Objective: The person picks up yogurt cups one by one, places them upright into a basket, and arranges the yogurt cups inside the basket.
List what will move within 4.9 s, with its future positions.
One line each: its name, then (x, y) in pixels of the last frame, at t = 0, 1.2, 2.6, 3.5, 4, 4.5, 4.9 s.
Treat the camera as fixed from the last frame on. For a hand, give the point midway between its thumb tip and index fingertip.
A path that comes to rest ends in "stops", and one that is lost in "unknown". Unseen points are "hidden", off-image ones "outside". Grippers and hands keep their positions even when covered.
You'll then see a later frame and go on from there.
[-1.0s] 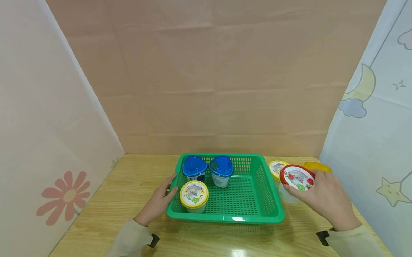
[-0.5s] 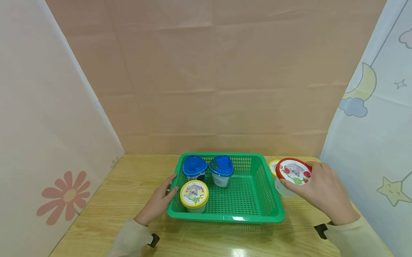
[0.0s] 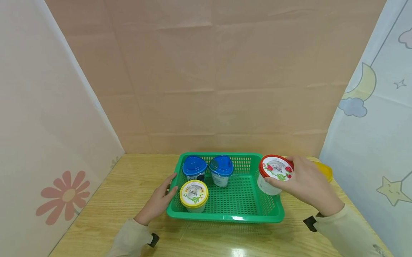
yogurt cup with red-rimmed printed lid: (276, 171) (237, 180) (222, 191) (223, 194) stops
right hand: (280, 172) (241, 181) (224, 192) (226, 195) (229, 200) (229, 197) (241, 178)

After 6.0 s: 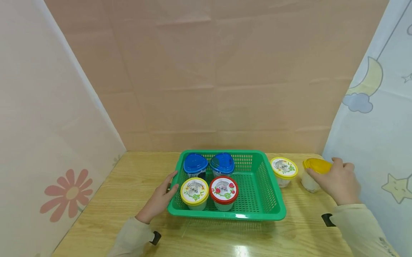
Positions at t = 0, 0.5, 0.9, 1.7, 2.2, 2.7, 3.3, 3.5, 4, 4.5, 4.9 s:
yogurt cup with triangular yellow lid: (317, 173) (317, 171) (317, 172) (318, 172) (318, 172) (318, 172) (320, 168) (320, 166) (317, 159) (306, 152) (295, 149)
right hand: (328, 166) (333, 167) (332, 169) (332, 172) (333, 171) (333, 170) (335, 167) (334, 164) (331, 156) (318, 147) (305, 144)

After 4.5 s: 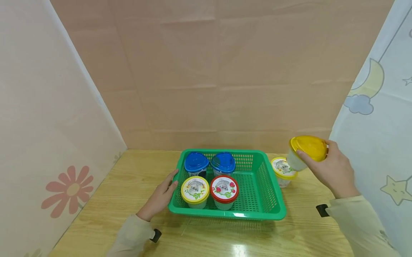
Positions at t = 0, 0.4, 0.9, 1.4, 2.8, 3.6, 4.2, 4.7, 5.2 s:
yogurt cup with triangular yellow lid: (307, 151) (295, 148) (279, 147) (263, 150) (249, 163) (248, 166) stops
right hand: (319, 148) (306, 144) (288, 142) (271, 145) (255, 159) (254, 164) (254, 165) (254, 165) (257, 162)

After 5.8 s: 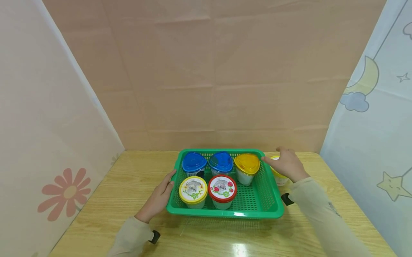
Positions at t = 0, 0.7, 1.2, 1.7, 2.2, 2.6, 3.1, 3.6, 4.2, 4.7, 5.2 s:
yogurt cup with yellow-rimmed printed lid: (280, 171) (280, 167) (280, 167) (280, 167) (280, 168) (282, 168) (284, 167) (286, 166) (288, 163) (288, 161) (285, 158)
right hand: (274, 155) (288, 164) (288, 169) (288, 169) (290, 169) (291, 169) (293, 169) (295, 168) (297, 164) (295, 162) (292, 160)

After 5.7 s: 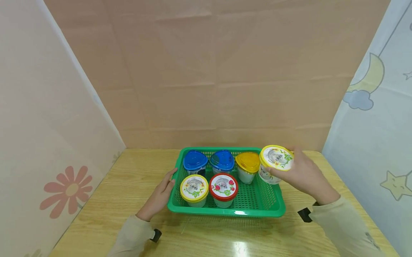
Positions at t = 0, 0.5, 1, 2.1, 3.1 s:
yogurt cup with yellow-rimmed printed lid: (276, 161) (263, 169) (254, 177) (253, 188) (252, 189)
right hand: (283, 159) (267, 168) (259, 177) (259, 193) (257, 194)

